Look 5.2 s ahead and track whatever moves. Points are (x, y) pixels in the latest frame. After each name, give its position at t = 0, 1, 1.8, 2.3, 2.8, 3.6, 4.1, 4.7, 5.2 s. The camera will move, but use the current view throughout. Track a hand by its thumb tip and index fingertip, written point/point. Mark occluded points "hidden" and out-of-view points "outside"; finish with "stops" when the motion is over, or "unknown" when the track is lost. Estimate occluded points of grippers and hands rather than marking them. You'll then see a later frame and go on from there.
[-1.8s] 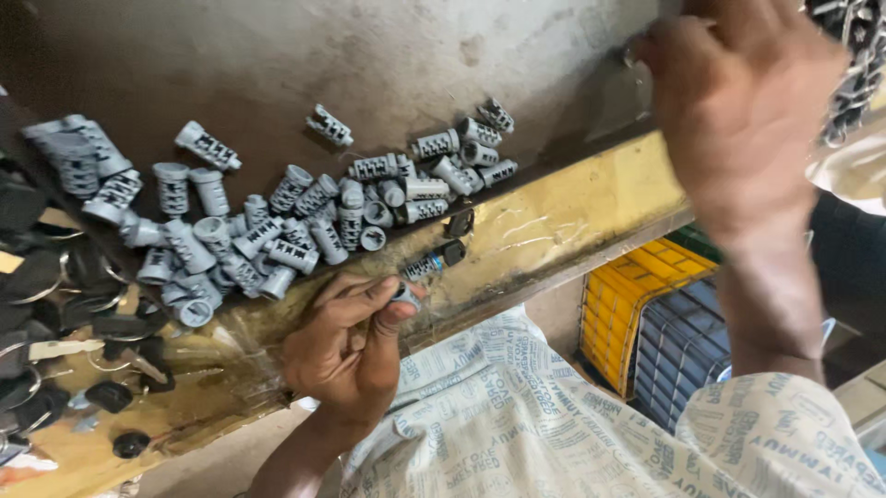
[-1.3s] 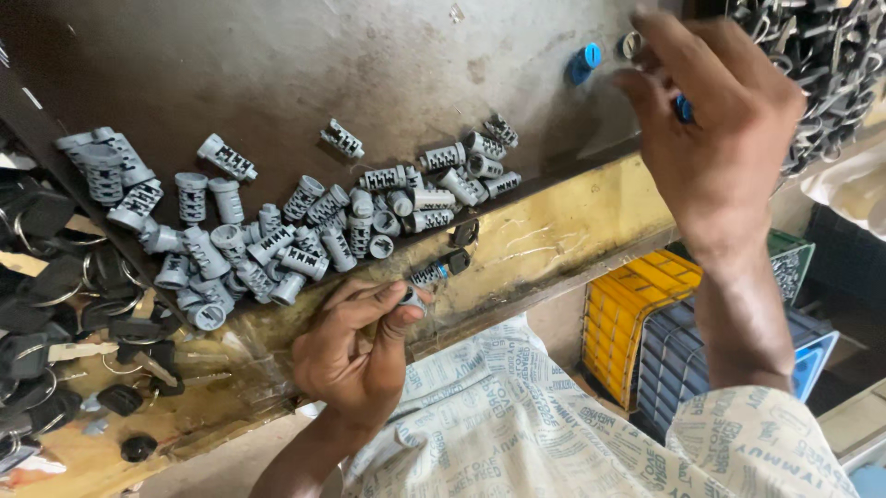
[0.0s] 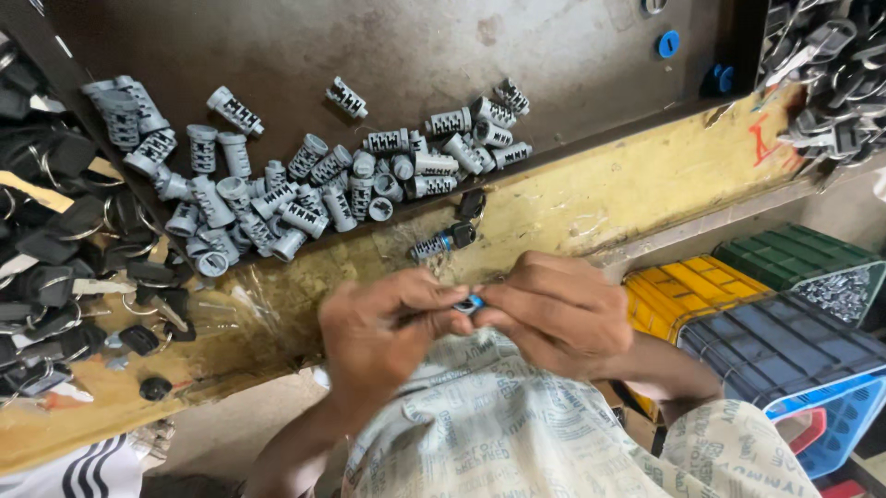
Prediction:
grey slotted lock cylinder: (462, 306) (492, 324) (383, 277) (376, 293) (381, 307) (418, 308) hidden hidden hidden
blue keyhole cap: (473, 300) (504, 321) (395, 274) (390, 291) (393, 303) (427, 305) hidden hidden hidden
pair of black keys with a lock cylinder attached: (460, 234) (460, 234) (461, 227) (494, 251) (471, 299) (462, 301) hidden hidden hidden
left hand: (465, 305)/(461, 292) (515, 316)/(527, 306) (395, 283)/(396, 256) (378, 316)/(401, 275) (386, 327)/(403, 288) (426, 314)/(409, 291) (448, 306)/(446, 293) (390, 267)/(393, 257) (394, 266)/(399, 258)
right hand: (469, 308)/(477, 282) (480, 328)/(491, 321) (467, 235)/(488, 209) (498, 255)/(503, 229) (456, 291)/(466, 271) (472, 273)/(478, 279) (471, 304)/(458, 286) outside (528, 93)/(511, 76)

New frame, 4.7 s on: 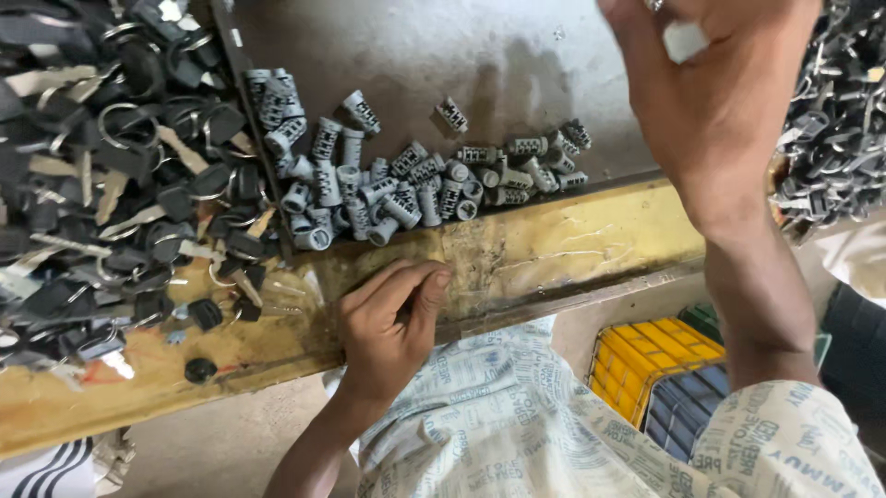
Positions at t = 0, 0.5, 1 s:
right hand: (657, 32)/outside (584, 137)/(572, 121) (507, 96)/(479, 77)

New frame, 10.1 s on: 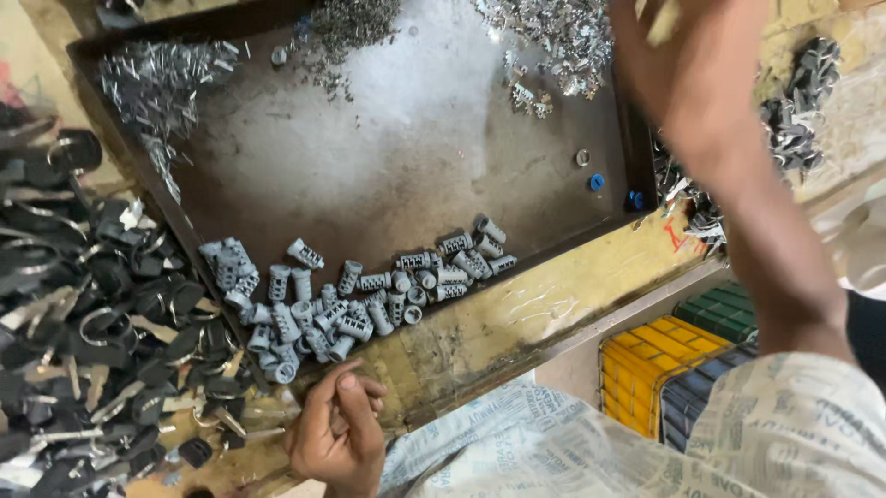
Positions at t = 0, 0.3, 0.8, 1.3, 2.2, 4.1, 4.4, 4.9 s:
left hand: (347, 374)/(353, 359) (349, 369)/(354, 352) (408, 354)/(428, 349) (428, 348)/(436, 348) (440, 360)/(449, 357) (432, 345)/(430, 340) (436, 354)/(449, 347) (451, 358)/(459, 344)
right hand: (590, 45)/(595, 44) (487, 162)/(490, 145) (464, 291)/(461, 291) (420, 183)/(396, 171) (491, 298)/(483, 309) (319, 148)/(327, 145) (443, 356)/(448, 352) (473, 357)/(484, 358)

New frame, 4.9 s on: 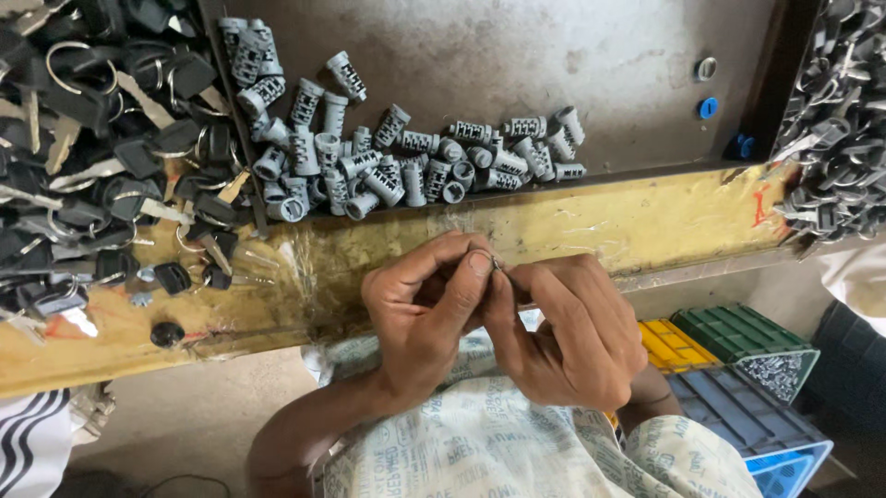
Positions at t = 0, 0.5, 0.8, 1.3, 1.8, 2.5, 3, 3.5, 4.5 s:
grey slotted lock cylinder: hidden hidden hidden (458, 21) (506, 259) (495, 263) (487, 279) (463, 277) (500, 306)
blue keyhole cap with silver underside: (705, 68) (705, 68) (705, 68) (705, 68) (705, 68) (705, 68) hidden hidden (527, 306)
left hand: (475, 261)/(488, 250) (468, 254)/(477, 243) (425, 246)/(443, 249) (446, 260)/(458, 265) (472, 258)/(484, 274) (471, 264)/(465, 272) (485, 276)/(477, 264) (461, 273)/(458, 264) (503, 317)/(492, 296)
right hand: (505, 262)/(522, 263) (493, 260)/(480, 236) (447, 124)/(444, 116) (474, 58)/(466, 21) (514, 269)/(515, 236) (511, 270)/(507, 242) (475, 274)/(493, 251) (694, 83)/(704, 86) (509, 326)/(521, 301)

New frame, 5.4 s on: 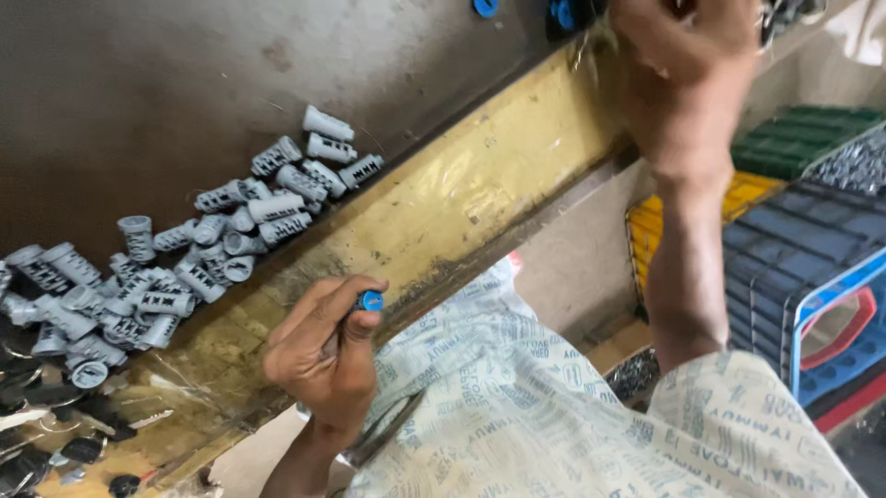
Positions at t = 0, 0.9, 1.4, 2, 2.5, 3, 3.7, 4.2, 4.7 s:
grey slotted lock cylinder: (361, 303) (289, 343) (290, 324) (329, 292) (347, 262) stops
blue keyhole cap with silver underside: (371, 300) (275, 351) (286, 326) (322, 294) (351, 258) (336, 264) (336, 264) (336, 264) hidden
pair of black keys on a ring: hidden (354, 308) (319, 314) (348, 284) (369, 235) (369, 235) (369, 235) (369, 235) hidden
grey slotted lock cylinder: hidden hidden hidden hidden hidden hidden outside (274, 156) (336, 294)
left hand: (371, 293)/(369, 278) (302, 353)/(309, 316) (294, 318)/(298, 298) (338, 296)/(340, 276) (365, 280)/(339, 253) (339, 290)/(344, 280) (312, 308)/(322, 303) (302, 313)/(312, 307) (275, 330)/(290, 321)
right hand: (629, 50)/(620, 24) (335, 306)/(320, 289) (333, 321)/(315, 306) (357, 291)/(338, 268) outside (370, 168)/(357, 168) (197, 32)/(238, 28) (143, 49)/(171, 44) (346, 309)/(342, 301)

